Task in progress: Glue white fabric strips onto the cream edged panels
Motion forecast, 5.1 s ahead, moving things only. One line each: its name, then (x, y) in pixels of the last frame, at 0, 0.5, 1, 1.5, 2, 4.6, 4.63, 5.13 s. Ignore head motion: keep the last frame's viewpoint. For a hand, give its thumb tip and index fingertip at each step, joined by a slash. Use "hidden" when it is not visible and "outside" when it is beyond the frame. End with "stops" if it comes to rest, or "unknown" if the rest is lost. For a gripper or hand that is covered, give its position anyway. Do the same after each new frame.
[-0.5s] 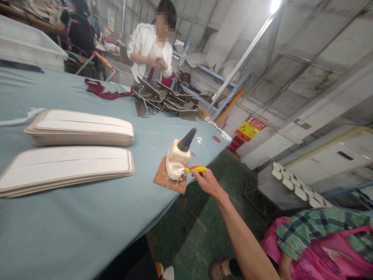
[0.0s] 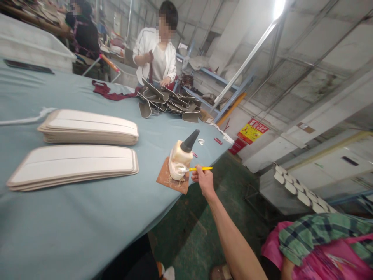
yellow-handled glue brush: (195, 169) (201, 168) (99, 149) (56, 145) (45, 152) (101, 149) (107, 149) (149, 155)
right hand: (197, 163)/(194, 171) (200, 163)/(200, 167) (92, 142)/(101, 150) (46, 138)/(58, 147) (34, 146)/(45, 154) (99, 144)/(101, 150) (106, 144)/(108, 150) (151, 151)/(149, 154)

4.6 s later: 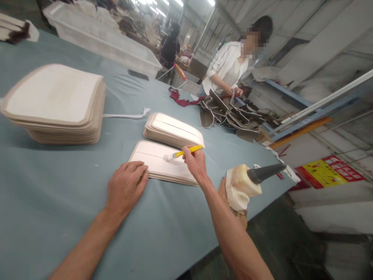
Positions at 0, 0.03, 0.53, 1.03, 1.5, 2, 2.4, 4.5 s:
yellow-handled glue brush: (184, 152) (187, 154) (220, 172) (215, 181) (224, 182) (211, 168) (172, 148) (171, 151)
cream-edged white panel: (165, 161) (165, 161) (165, 161) (165, 161) (167, 154) (131, 226) (125, 232) (125, 232)
left hand: (146, 172)/(148, 169) (147, 171)/(148, 169) (153, 173)/(149, 162) (157, 174)/(154, 170) (149, 167)/(151, 159) outside/(124, 247) (153, 180)/(154, 174) (154, 181)/(152, 172)
right hand: (184, 148)/(182, 153) (189, 150)/(187, 155) (225, 169)/(218, 169) (224, 179)/(216, 179) (233, 181)/(225, 181) (220, 165)/(212, 166) (173, 140)/(171, 146) (173, 147)/(172, 155)

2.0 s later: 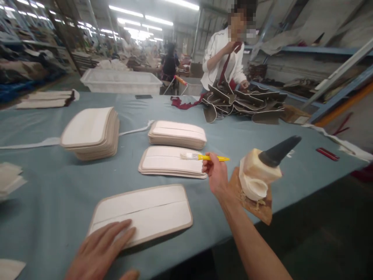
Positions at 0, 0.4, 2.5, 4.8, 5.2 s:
yellow-handled glue brush: (205, 157) (166, 146) (170, 150) hidden (205, 152)
left hand: (128, 259)/(134, 227) (156, 176)/(158, 171) (159, 177)/(158, 171) (159, 177)/(158, 174) (159, 174)/(160, 170)
right hand: (210, 152)/(207, 155) (164, 139)/(166, 146) (171, 146)/(171, 153) unknown

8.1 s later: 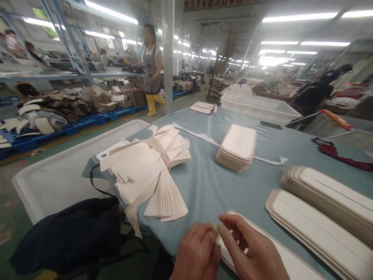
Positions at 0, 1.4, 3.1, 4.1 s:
left hand: (221, 250)/(227, 236) (154, 279)/(167, 262) outside/(131, 249) (114, 196)/(120, 204)
right hand: (215, 220)/(213, 218) outside (158, 272)/(146, 263) (162, 210)/(164, 218)

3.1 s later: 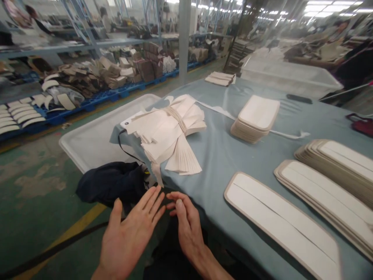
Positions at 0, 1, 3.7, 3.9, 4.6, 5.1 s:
handful of white fabric strips: hidden hidden (169, 114) (165, 116) (186, 126) (204, 136)
left hand: (123, 196)/(155, 185) (140, 145)/(145, 154) (179, 115)/(166, 123) (176, 116)/(163, 126) unknown
right hand: (178, 198)/(168, 194) (179, 159)/(181, 165) (174, 157)/(179, 148) (174, 157)/(177, 150) (177, 157)/(179, 148) (213, 165)/(200, 162)

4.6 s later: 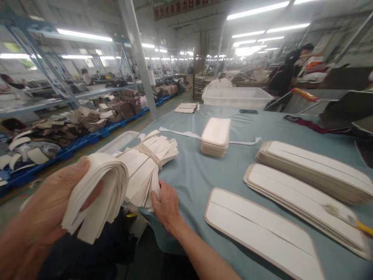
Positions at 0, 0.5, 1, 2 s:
handful of white fabric strips: (153, 164) (168, 169) (173, 199) (176, 207)
right hand: (154, 193)/(157, 183) (185, 192)/(175, 192) (176, 199)/(171, 205) (191, 192)/(189, 191)

